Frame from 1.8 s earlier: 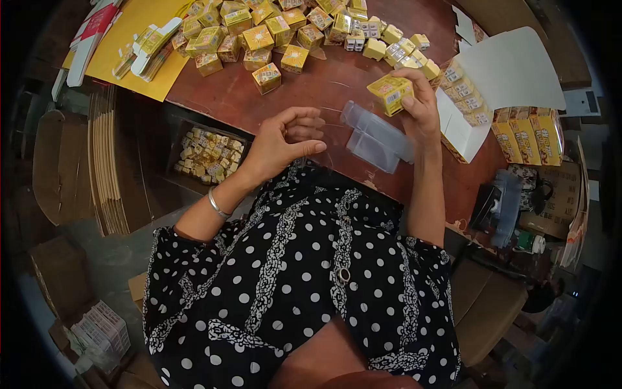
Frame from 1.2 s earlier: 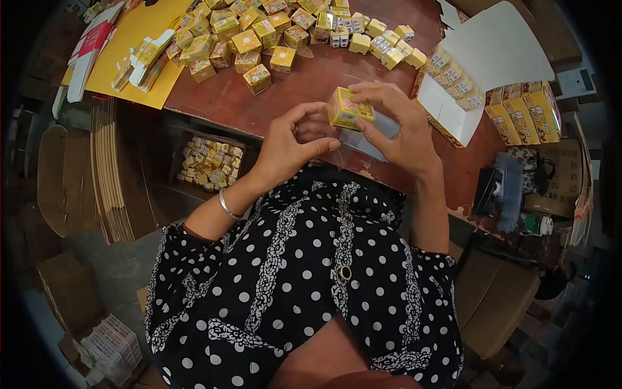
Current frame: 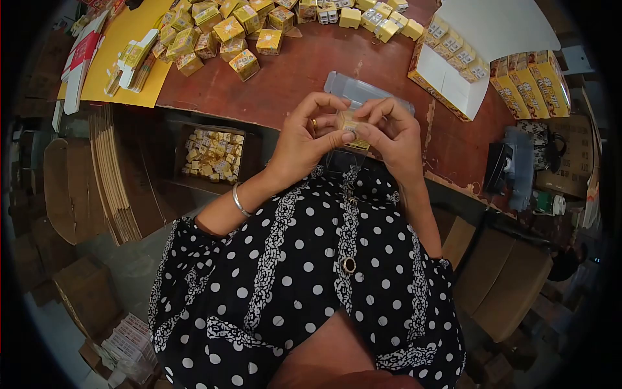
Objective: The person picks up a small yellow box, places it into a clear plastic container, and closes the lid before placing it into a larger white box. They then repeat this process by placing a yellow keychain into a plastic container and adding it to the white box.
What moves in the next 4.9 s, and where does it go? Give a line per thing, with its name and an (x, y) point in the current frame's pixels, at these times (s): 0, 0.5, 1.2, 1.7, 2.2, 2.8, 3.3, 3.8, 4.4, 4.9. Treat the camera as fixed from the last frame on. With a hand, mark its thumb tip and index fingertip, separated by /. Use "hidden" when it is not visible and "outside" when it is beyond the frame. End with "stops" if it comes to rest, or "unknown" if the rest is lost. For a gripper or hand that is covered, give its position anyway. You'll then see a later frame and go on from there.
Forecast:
small yellow printed box: (356, 134) (358, 139) (347, 124) (310, 125) (279, 110) (313, 112) (337, 126) (342, 128) (340, 186) (340, 188)
clear plastic container: (352, 143) (353, 147) (344, 140) (320, 129) (286, 98) (316, 101) (339, 116) (343, 114) (343, 172) (341, 176)
yellow cube keychain: (386, 30) (386, 30) (386, 30) (386, 30) (384, 34) (395, 37) (382, 66) (347, 89) (345, 161) (343, 168)
left hand: (350, 135)/(344, 108) (354, 140)/(354, 111) (340, 128)/(337, 110) (311, 141)/(325, 100) (265, 107)/(289, 90) (307, 121)/(308, 83) (335, 142)/(331, 100) (336, 136)/(324, 77) (339, 163)/(342, 147) (341, 166)/(343, 154)
right hand: (358, 129)/(368, 125) (365, 122)/(369, 122) (362, 132)/(362, 114) (374, 45)/(372, 41) (381, 39)/(387, 22) (393, 58)/(400, 24) (379, 85)/(389, 49) (355, 109)/(369, 50) (353, 165)/(358, 146) (351, 168)/(356, 159)

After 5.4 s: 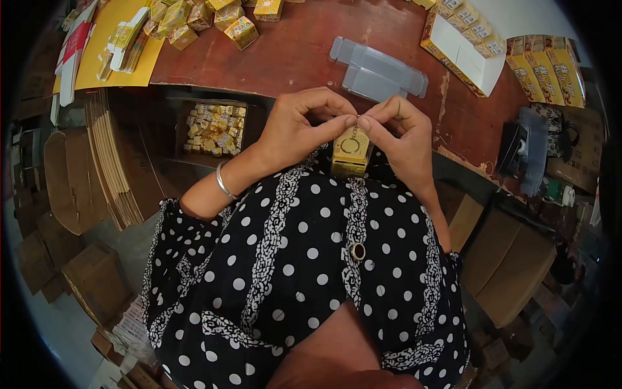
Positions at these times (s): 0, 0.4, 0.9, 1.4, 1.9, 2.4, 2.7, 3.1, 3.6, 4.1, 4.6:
small yellow printed box: (349, 166) (348, 168) (384, 146) (406, 146) (411, 149) (416, 152) (415, 151) (443, 140) (436, 119) (436, 150) (454, 145)
clear plastic container: (351, 152) (350, 154) (390, 128) (411, 130) (418, 132) (424, 134) (422, 131) (451, 127) (445, 114) (443, 130) (446, 132)
yellow cube keychain: (351, 145) (350, 149) (399, 120) (422, 124) (427, 126) (433, 128) (430, 125) (459, 124) (452, 114) (449, 125) (443, 122)
left hand: (349, 122)/(350, 119) (343, 139)/(347, 129) (374, 126)/(384, 105) (400, 128)/(407, 109) unknown
right hand: (361, 121)/(369, 124) (365, 138)/(368, 135) (530, 170)/(528, 164) (518, 168)/(514, 170) (515, 180)/(513, 176) (515, 179)/(513, 178) (524, 189)/(520, 187) (507, 165)/(507, 157) (461, 138)/(474, 113) (454, 133)/(472, 123) (440, 151)/(465, 112)

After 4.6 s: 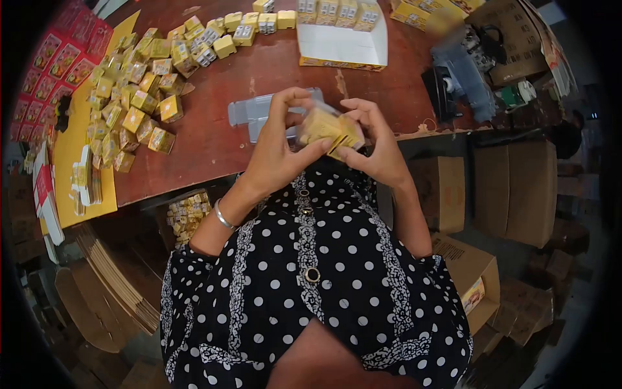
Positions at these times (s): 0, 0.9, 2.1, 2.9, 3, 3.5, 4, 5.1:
small yellow printed box: (346, 139) (345, 150) (356, 120) (357, 122) (358, 123) (368, 152) (363, 54) (306, 27)
clear plastic container: (331, 133) (344, 154) (348, 122) (350, 125) (355, 128) (358, 136) (369, 45) (307, 18)
yellow cube keychain: (320, 128) (340, 165) (331, 125) (333, 131) (345, 141) (351, 124) (375, 37) (308, 12)
left hand: (328, 139)/(314, 103) (338, 169)/(341, 138) (335, 142)/(333, 106) (339, 147)/(330, 110) (348, 154)/(338, 115) (338, 148)/(357, 144) (307, 87)/(309, 50) (290, 87)/(284, 56)
right hand: (340, 151)/(346, 102) (460, 105)/(458, 109) (386, 143)/(403, 97) (374, 132)/(398, 98) (363, 142)/(375, 119) (399, 91)/(361, 87) (379, 51)/(384, 29) (319, 21)/(310, 2)

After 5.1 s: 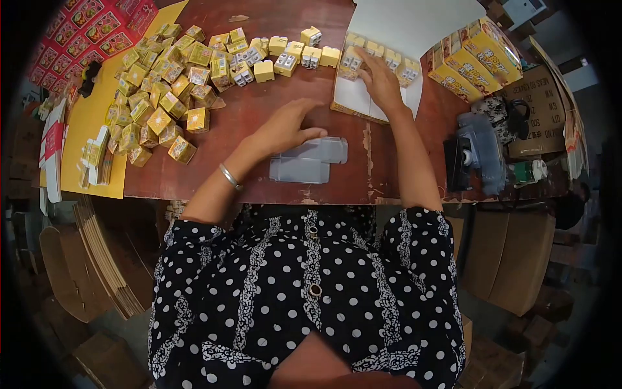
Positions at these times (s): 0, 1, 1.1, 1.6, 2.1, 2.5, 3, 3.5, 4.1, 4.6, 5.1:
clear plastic container: (309, 156) (303, 168) (308, 164) (243, 173) (226, 167) (234, 167) (244, 170) (254, 179) (273, 204) (273, 221) (274, 221)
small yellow printed box: (222, 80) (222, 80) (222, 80) (222, 80) (235, 74) (275, 99) (233, 125) (248, 156) (271, 195) (270, 214) (271, 213)
left hand: (320, 136)/(321, 101) (297, 162)/(289, 142) (300, 185)/(294, 145) (241, 179)/(242, 157) (200, 172)/(214, 157) (215, 171)/(214, 153) (237, 180)/(225, 149) (245, 187)/(229, 152) (255, 202)/(251, 182) (258, 216)/(257, 208) (255, 208)/(256, 202)
right hand: (362, 70)/(358, 49) (317, 179)/(309, 160) (315, 186)/(308, 151) (266, 77)/(268, 69) (233, 85)/(226, 62) (271, 108)/(259, 85) (237, 143)/(227, 114) (247, 167)/(234, 145) (269, 199)/(267, 182) (266, 213)/(266, 207) (265, 205)/(268, 201)

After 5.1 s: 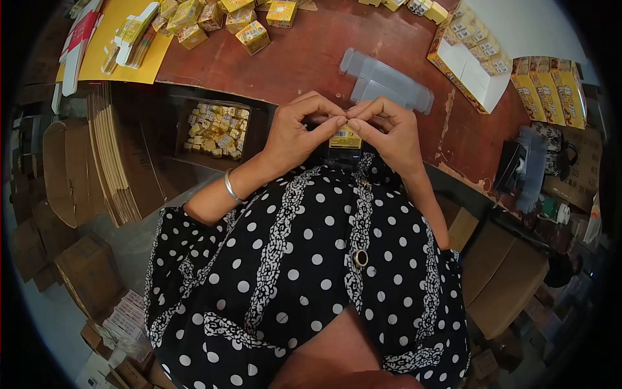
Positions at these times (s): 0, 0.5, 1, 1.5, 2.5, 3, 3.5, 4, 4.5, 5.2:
clear plastic container: (344, 146) (350, 137) (362, 137) (359, 133) (353, 119) (221, 42) (286, 61) (354, 79) (373, 97) (379, 106)
small yellow printed box: (345, 136) (352, 129) (363, 136) (359, 131) (343, 110) (197, 48) (287, 73) (352, 89) (369, 106) (377, 126)
yellow cube keychain: outside outside outside outside outside outside (381, 14) (435, 32) (405, 65) (379, 94)
left hand: (341, 122)/(343, 117) (346, 144)/(347, 113) (353, 160)/(354, 121) (353, 156)/(352, 119) (345, 119)/(337, 76) (212, 59)/(217, 25) (276, 72)/(280, 42) (354, 106)/(346, 66) (375, 122)/(362, 82) (379, 127)/(370, 61)
right hand: (353, 122)/(357, 121) (357, 129)/(359, 119) (377, 115)/(367, 102) (373, 121)/(365, 109) (372, 138)/(368, 105) outside (377, 16)/outside (458, 45)/(461, 20) (430, 67)/(434, 51) (418, 78)/(423, 49)

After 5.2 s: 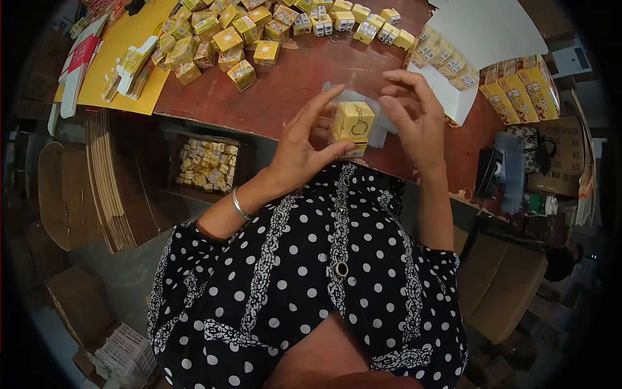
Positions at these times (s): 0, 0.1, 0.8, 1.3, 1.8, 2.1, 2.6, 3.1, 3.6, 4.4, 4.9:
clear plastic container: (351, 128) (352, 133) (351, 183) (352, 187) (355, 191) (375, 167) (386, 167) (394, 173) (414, 151) stops
small yellow printed box: (351, 146) (352, 152) (348, 196) (349, 200) (350, 202) (368, 182) (379, 182) (387, 188) (406, 165) (401, 169) (404, 171)
yellow cube keychain: (354, 121) (354, 124) (354, 176) (356, 182) (362, 185) (395, 162) (409, 163) (416, 170) (423, 148) (417, 150) (416, 150)
left hand: (353, 147)/(341, 91) (351, 148)/(347, 99) (348, 161)/(353, 157) (356, 172)/(361, 163) (349, 190)/(365, 173) (366, 166)/(378, 151) (379, 166)/(390, 151) (386, 170)/(397, 156) (403, 162)/(417, 153) (399, 168)/(409, 155) (403, 168)/(412, 153)
right hand: (381, 100)/(386, 75) (384, 121)/(385, 87) (370, 171)/(372, 162) (367, 170)/(370, 165) (371, 185)/(376, 179) (511, 188)/(509, 184) (497, 189)/(493, 193) (492, 200)/(488, 201) (462, 182)/(481, 158) (416, 161)/(440, 151) (416, 159)/(426, 147)

